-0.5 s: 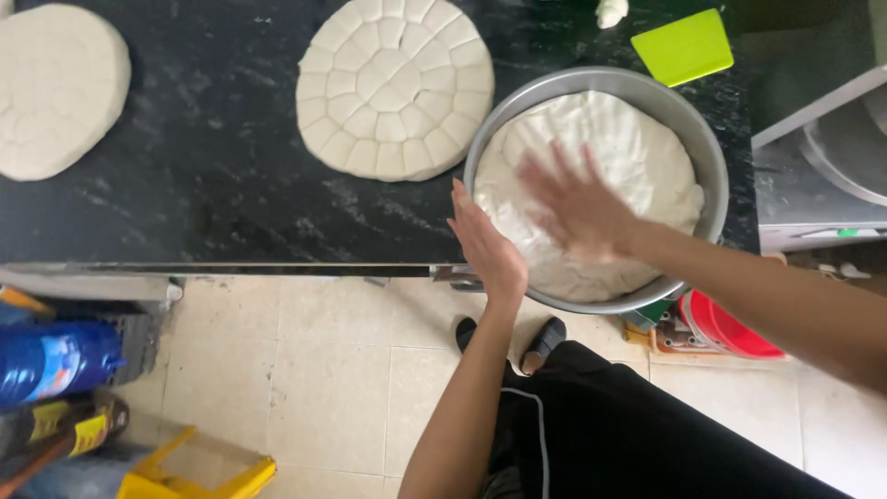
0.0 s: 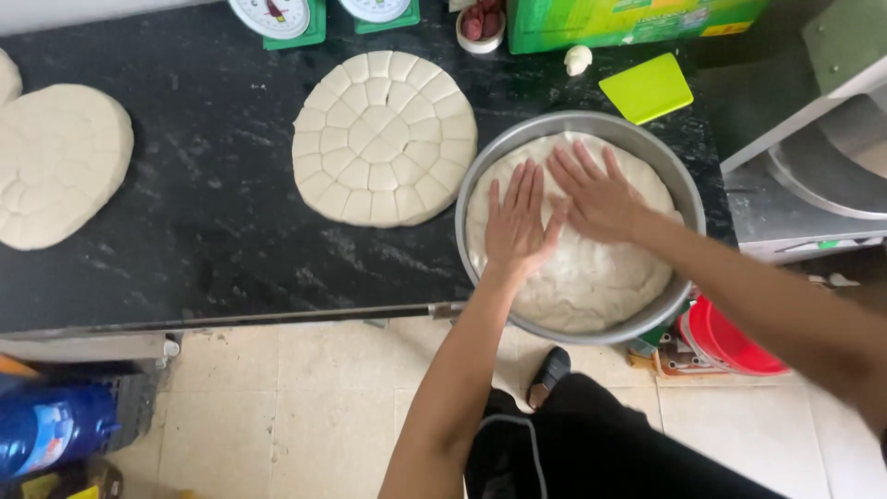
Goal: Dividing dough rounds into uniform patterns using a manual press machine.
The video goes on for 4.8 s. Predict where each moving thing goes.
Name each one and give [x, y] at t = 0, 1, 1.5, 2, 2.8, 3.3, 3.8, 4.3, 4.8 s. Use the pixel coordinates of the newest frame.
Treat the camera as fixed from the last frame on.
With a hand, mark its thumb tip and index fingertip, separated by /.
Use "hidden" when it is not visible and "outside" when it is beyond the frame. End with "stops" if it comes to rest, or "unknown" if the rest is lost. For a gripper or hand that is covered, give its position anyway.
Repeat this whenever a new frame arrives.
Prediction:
round metal pan with dough: [581, 226] [582, 233] [601, 230] [603, 244] [608, 238] [598, 228] [603, 234] [606, 248] [607, 237]
left hand: [558, 207]/[532, 170] [496, 217]/[480, 178] [475, 162]/[467, 138] [563, 216]/[522, 192] [488, 302]/[461, 286] [437, 182]/[447, 161] [503, 190]/[480, 170] [559, 214]/[546, 175] [557, 207]/[542, 168]
right hand: [558, 208]/[552, 163] [635, 163]/[643, 118] [693, 262]/[738, 245] [555, 199]/[545, 161] [581, 167]/[571, 133] [699, 234]/[717, 232] [689, 188]/[699, 162] [567, 209]/[566, 168] [556, 194]/[552, 156]

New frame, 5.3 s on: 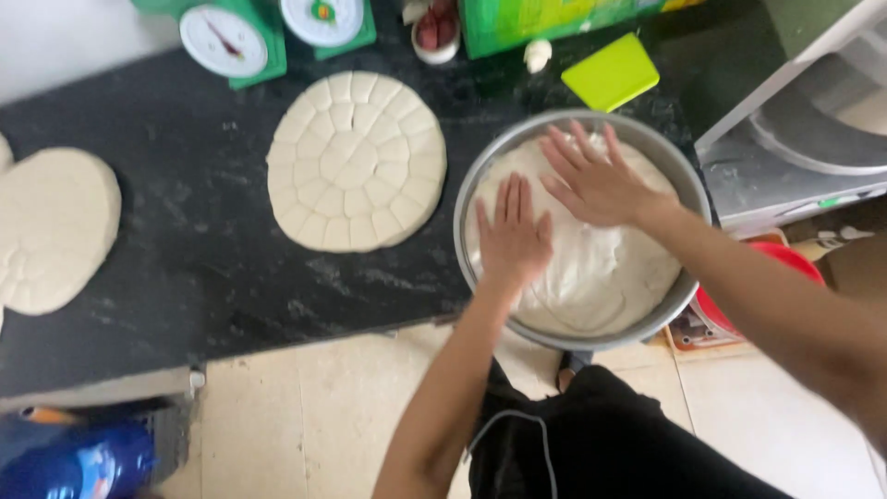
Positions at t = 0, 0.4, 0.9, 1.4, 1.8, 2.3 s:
left hand: [558, 220]/[538, 180] [578, 265]/[565, 220] [558, 313]/[549, 269] [451, 272]/[446, 240] [482, 214]/[456, 190] [517, 162]/[516, 139]
right hand: [555, 196]/[550, 156] [573, 213]/[579, 168] [560, 293]/[545, 250] [479, 281]/[476, 237] [554, 196]/[556, 164] [635, 355]/[610, 339]

